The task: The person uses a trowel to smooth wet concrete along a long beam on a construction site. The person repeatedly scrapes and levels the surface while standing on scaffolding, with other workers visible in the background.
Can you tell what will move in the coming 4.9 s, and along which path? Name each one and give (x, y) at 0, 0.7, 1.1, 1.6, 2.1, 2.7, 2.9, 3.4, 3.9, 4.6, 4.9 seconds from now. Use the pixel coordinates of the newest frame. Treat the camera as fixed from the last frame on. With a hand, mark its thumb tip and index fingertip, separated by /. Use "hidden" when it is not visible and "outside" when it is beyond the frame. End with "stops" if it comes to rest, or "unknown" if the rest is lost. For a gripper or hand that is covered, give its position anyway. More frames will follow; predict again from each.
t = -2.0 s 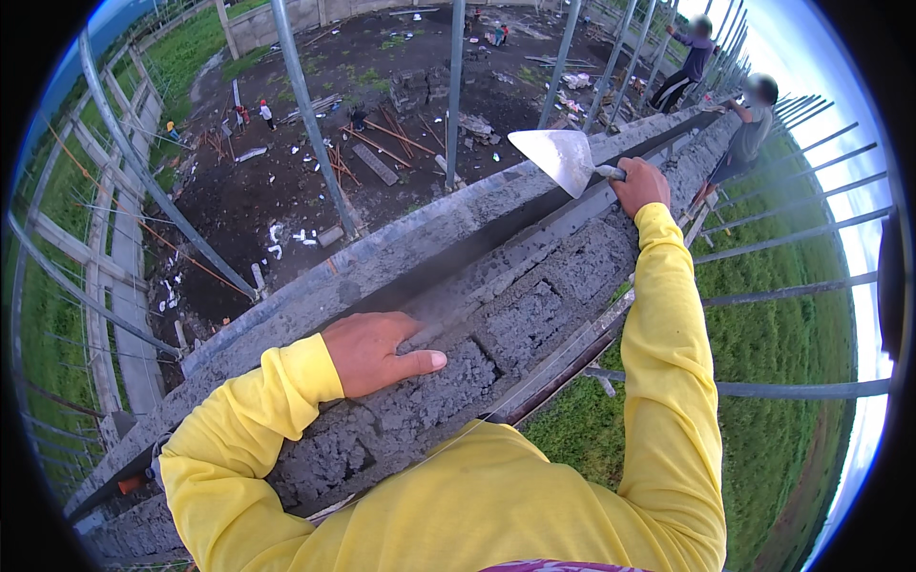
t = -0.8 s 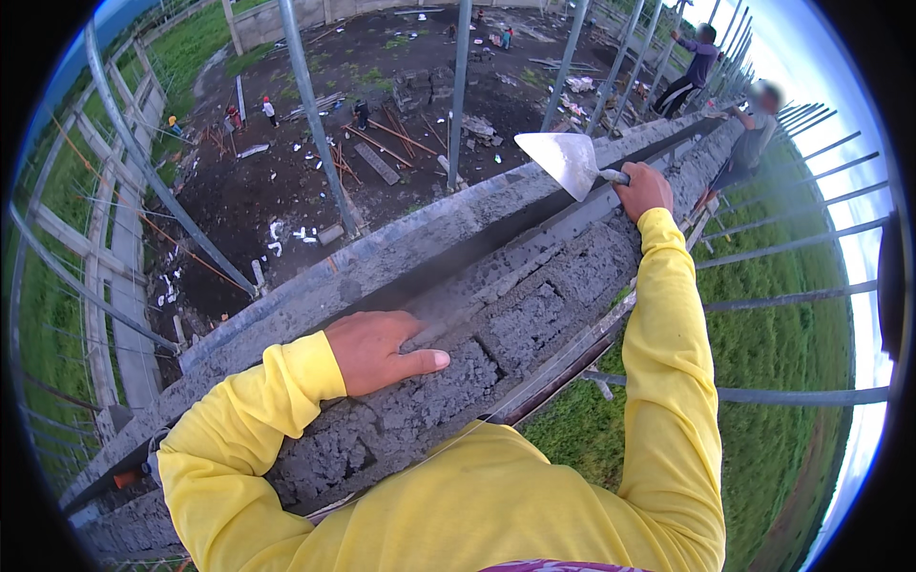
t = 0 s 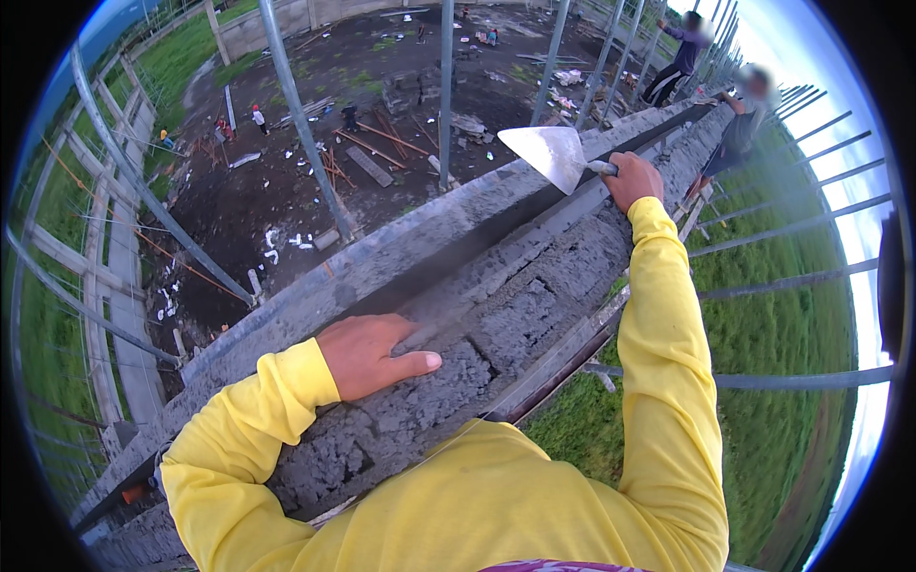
metal pointed trowel: (552, 156) (549, 155) (547, 154) (546, 153) (545, 153) (537, 156) (532, 157) stops
left hand: (437, 361)/(415, 335) (433, 362)/(414, 338) (431, 361)/(413, 341) (433, 361)/(415, 342) (433, 361)/(413, 342) (419, 366)/(405, 317) (425, 327)/(410, 272) (467, 306)/(432, 284) (471, 317)/(432, 286) (474, 313)/(441, 273) (473, 317)/(440, 280)
right hand: (605, 172)/(612, 168) (603, 174)/(610, 168) (603, 173)/(609, 167) (602, 174)/(609, 167) (603, 174)/(609, 168) (596, 177)/(600, 169) (593, 177)/(596, 170) stops

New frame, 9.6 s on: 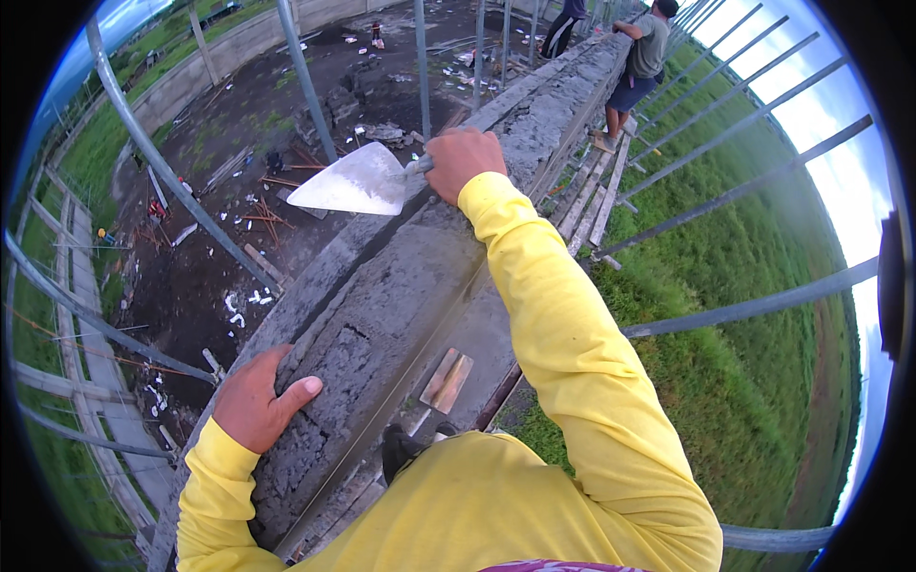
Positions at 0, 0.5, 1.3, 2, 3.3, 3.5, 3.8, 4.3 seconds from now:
metal pointed trowel: (362, 182) (363, 182) (360, 182) (378, 174) (378, 173) (378, 172) (378, 173) (366, 179)
left hand: (313, 383)/(282, 346) (316, 383)/(282, 348) (315, 382)/(281, 346) (328, 380)/(294, 346) (327, 376)/(297, 356) (331, 377)/(297, 348) (331, 378)/(297, 347) (322, 380)/(292, 347)

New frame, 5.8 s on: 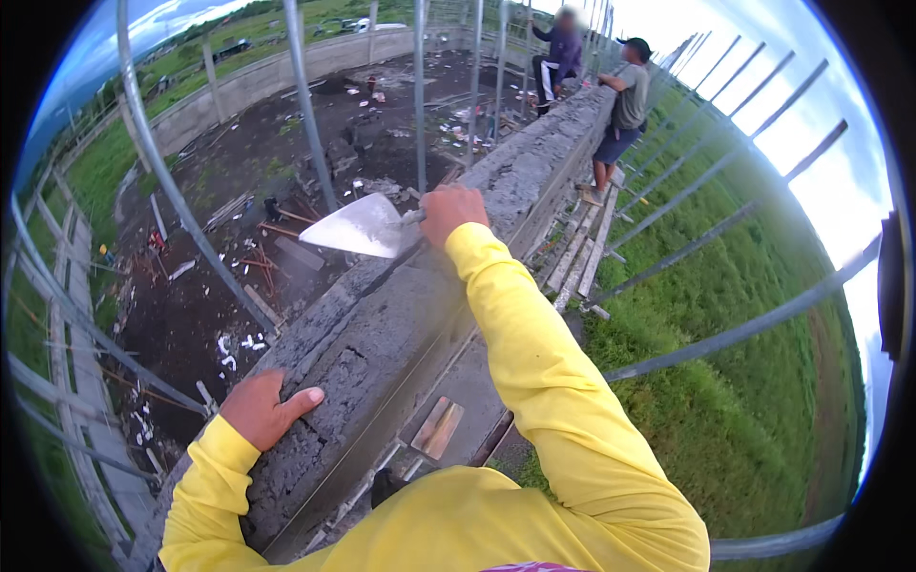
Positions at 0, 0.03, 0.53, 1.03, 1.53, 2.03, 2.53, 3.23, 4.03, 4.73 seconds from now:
metal pointed trowel: (366, 229) (368, 227) (384, 215) (379, 218) stops
left hand: (321, 393)/(290, 388) (322, 395)/(293, 391) (335, 392)/(294, 403) (328, 392)/(290, 393) (328, 396)/(294, 389) (311, 380)/(292, 393) (313, 382)/(289, 396) (317, 382)/(293, 395) (316, 382)/(292, 390) (304, 372)/(297, 386)

